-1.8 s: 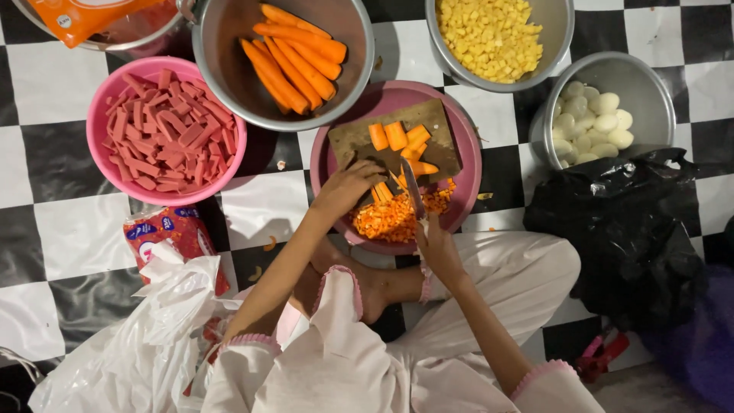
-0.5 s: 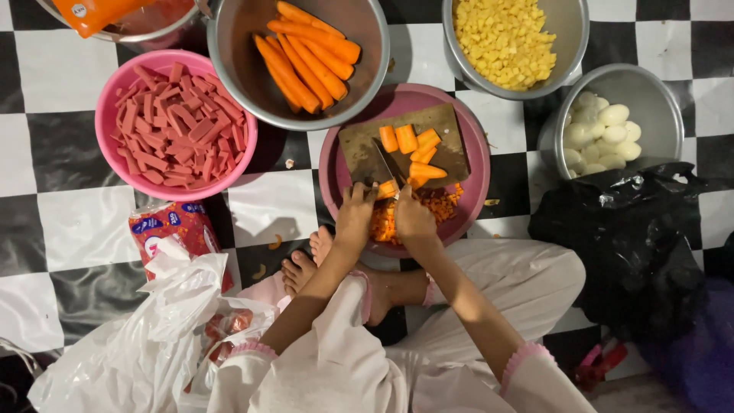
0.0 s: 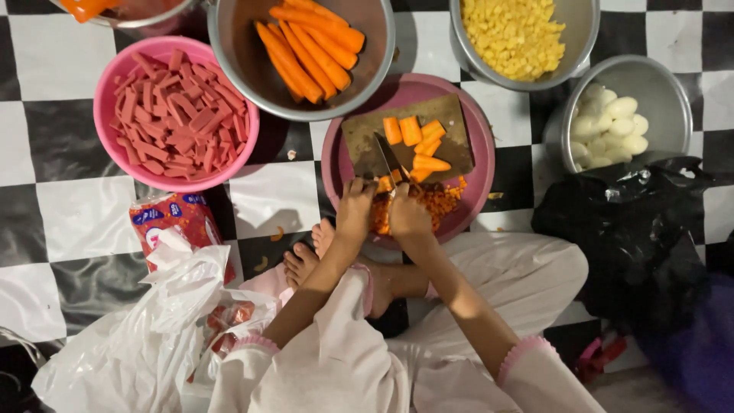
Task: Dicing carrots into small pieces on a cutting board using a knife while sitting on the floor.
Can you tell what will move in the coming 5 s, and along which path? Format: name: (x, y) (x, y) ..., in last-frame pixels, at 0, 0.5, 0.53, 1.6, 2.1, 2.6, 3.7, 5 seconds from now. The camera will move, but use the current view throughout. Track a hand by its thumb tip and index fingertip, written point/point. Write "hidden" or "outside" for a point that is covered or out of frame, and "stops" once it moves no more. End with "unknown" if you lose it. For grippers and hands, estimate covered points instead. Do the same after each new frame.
kitchen knife: (391, 164) (385, 166) (385, 167) (381, 167) (378, 173) (373, 181) (476, 211) (390, 181)
tapered carrot piece: (430, 164) (430, 164) (430, 164) (430, 164) (430, 164) (430, 164) (430, 164) (383, 182)
left hand: (369, 199)/(377, 187) (373, 196)/(371, 195) (372, 196)/(371, 195) (372, 196)/(371, 195) (370, 197)/(369, 198) (366, 200)/(363, 200) (433, 227)/(437, 211) (384, 193)/(377, 182)
right hand: (397, 202)/(406, 195) (392, 201)/(404, 191) (393, 201)/(405, 192) (387, 207)/(400, 195) (388, 215)/(397, 202) (386, 215)/(393, 207) (459, 240)/(475, 234) (394, 212)/(403, 197)

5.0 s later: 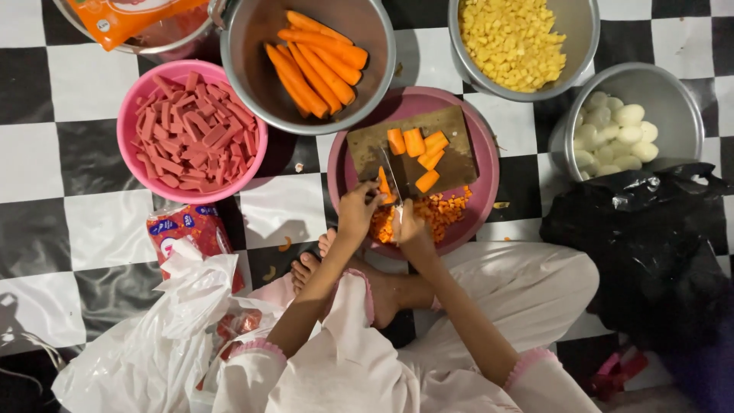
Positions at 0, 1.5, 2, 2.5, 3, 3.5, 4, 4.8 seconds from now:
kitchen knife: (392, 184) (392, 178) (389, 172) (387, 181) (383, 179) (423, 176) (417, 185) (394, 176)
left hand: (386, 196)/(379, 185) (389, 199)/(381, 190) (385, 201)/(380, 191) (384, 197)/(376, 190) (382, 201)/(374, 197) (383, 187)/(393, 175) (391, 200)/(384, 194) (390, 199)/(386, 200)
right hand: (396, 214)/(405, 200) (399, 216)/(408, 205) (395, 205)/(407, 191) (393, 218)/(405, 207) (393, 214)/(402, 201) (425, 213)/(423, 208) (421, 221)/(432, 210) (410, 207)/(416, 207)

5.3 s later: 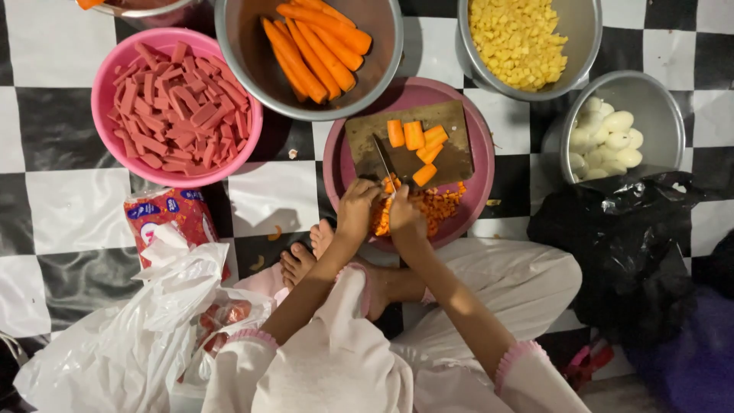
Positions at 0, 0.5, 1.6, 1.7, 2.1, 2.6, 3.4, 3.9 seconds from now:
kitchen knife: (388, 166) (385, 164) (384, 168) (382, 169) (381, 174) (377, 170) (375, 171) (410, 182)
left hand: (387, 193)/(383, 190) (385, 193)/(381, 192) (374, 189)/(375, 189) (373, 189)/(374, 191) (371, 190)/(372, 194) (364, 193)/(371, 193) (364, 192)/(356, 185) (385, 193)/(373, 173)
right hand: (400, 200)/(406, 187) (401, 203)/(404, 196) (397, 209)/(406, 193) (396, 210)/(403, 195) (394, 210)/(399, 200) (388, 213)/(397, 196) (384, 212)/(394, 197) (415, 222)/(413, 215)

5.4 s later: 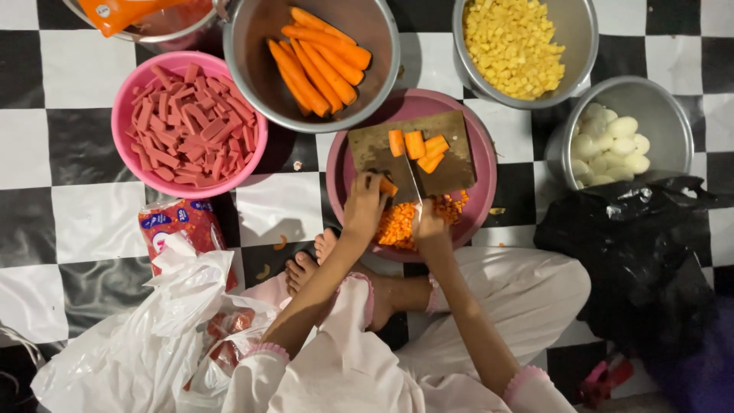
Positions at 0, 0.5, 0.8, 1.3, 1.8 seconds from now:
kitchen knife: (413, 184) (393, 179) (389, 185) stops
left hand: (391, 193)/(381, 178) (382, 195)/(377, 187) (378, 196)/(375, 196) (375, 196)/(377, 196) (374, 193)/(370, 189)
right hand: (419, 214)/(425, 203) (400, 221)/(404, 202) (394, 229)/(406, 213) (395, 220)/(406, 206) (394, 216)/(399, 216)

